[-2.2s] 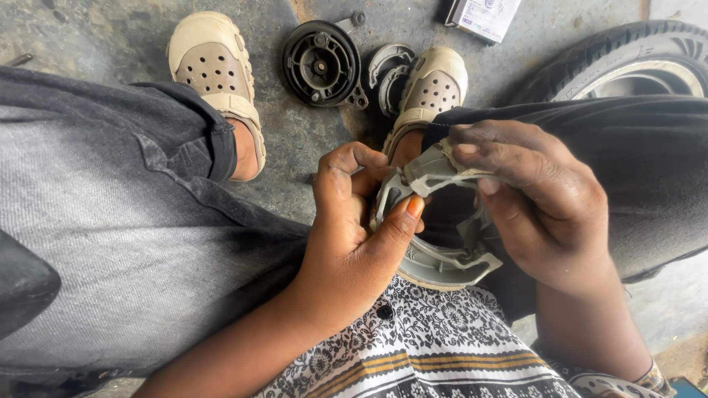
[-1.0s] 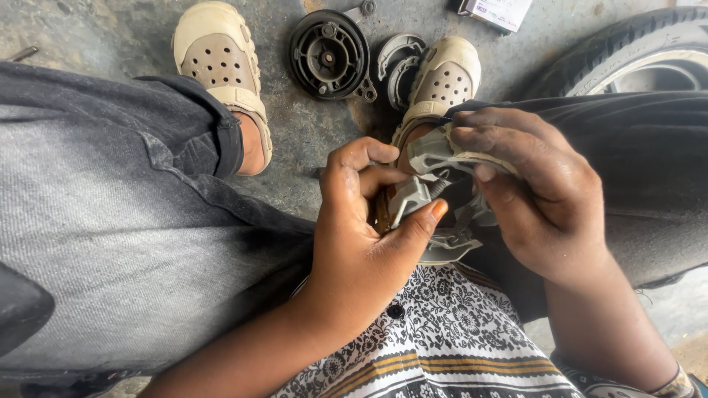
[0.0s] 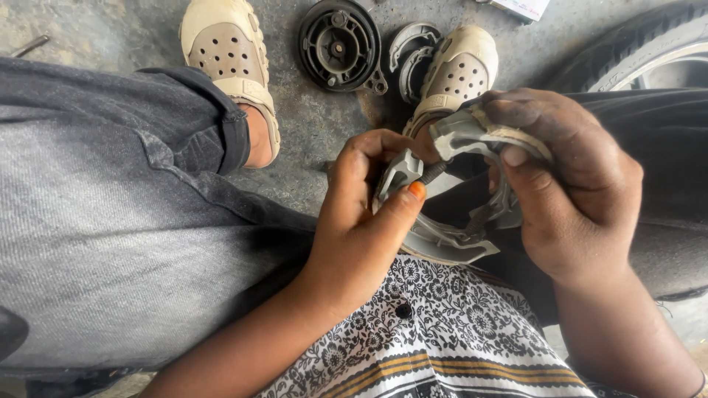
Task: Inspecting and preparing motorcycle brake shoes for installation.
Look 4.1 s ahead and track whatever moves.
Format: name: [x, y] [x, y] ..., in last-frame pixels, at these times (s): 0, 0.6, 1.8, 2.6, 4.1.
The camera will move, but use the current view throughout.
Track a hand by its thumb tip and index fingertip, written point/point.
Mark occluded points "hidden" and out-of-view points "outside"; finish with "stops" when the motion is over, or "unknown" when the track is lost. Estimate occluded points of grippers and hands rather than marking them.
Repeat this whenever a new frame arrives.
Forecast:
grey spring-linked brake shoe pair: [456, 188] [456, 186] [447, 197] [439, 201] [404, 155]
left hand: [419, 195]/[414, 148] [438, 201]/[410, 158] [441, 193]/[397, 129] [419, 179]/[412, 170] [373, 169]/[383, 146]
right hand: [511, 147]/[507, 121] [506, 151]/[501, 123] [491, 156]/[485, 114] [483, 149]/[473, 110] [459, 176]/[457, 132]

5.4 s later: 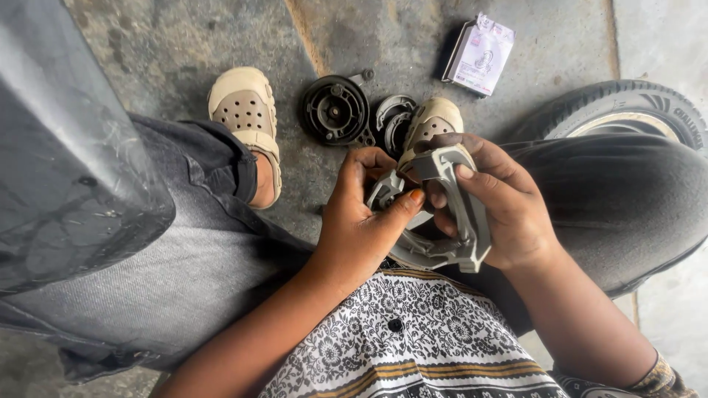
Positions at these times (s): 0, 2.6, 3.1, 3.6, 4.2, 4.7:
grey spring-linked brake shoe pair: [434, 210] hidden hidden [381, 177] [354, 171] [339, 162]
right hand: [466, 168]/[440, 147] [443, 203]/[414, 175] [418, 202]/[398, 174] [415, 196]/[397, 182] [395, 183]/[383, 164] [363, 211]/[346, 183]

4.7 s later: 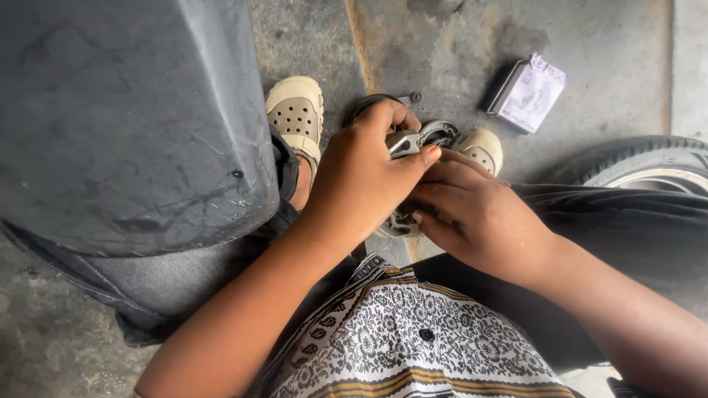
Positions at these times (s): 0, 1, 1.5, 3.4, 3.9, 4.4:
grey spring-linked brake shoe pair: [404, 171] [423, 178] [433, 174] [428, 136] [389, 160] [429, 206]
left hand: [433, 149]/[407, 127] [456, 160]/[426, 112] [470, 169]/[444, 118] unknown
right hand: [421, 223]/[408, 193] [433, 231]/[427, 205] [435, 228]/[428, 203] [462, 205]/[437, 177] [435, 184]/[421, 176] [451, 183]/[425, 165]

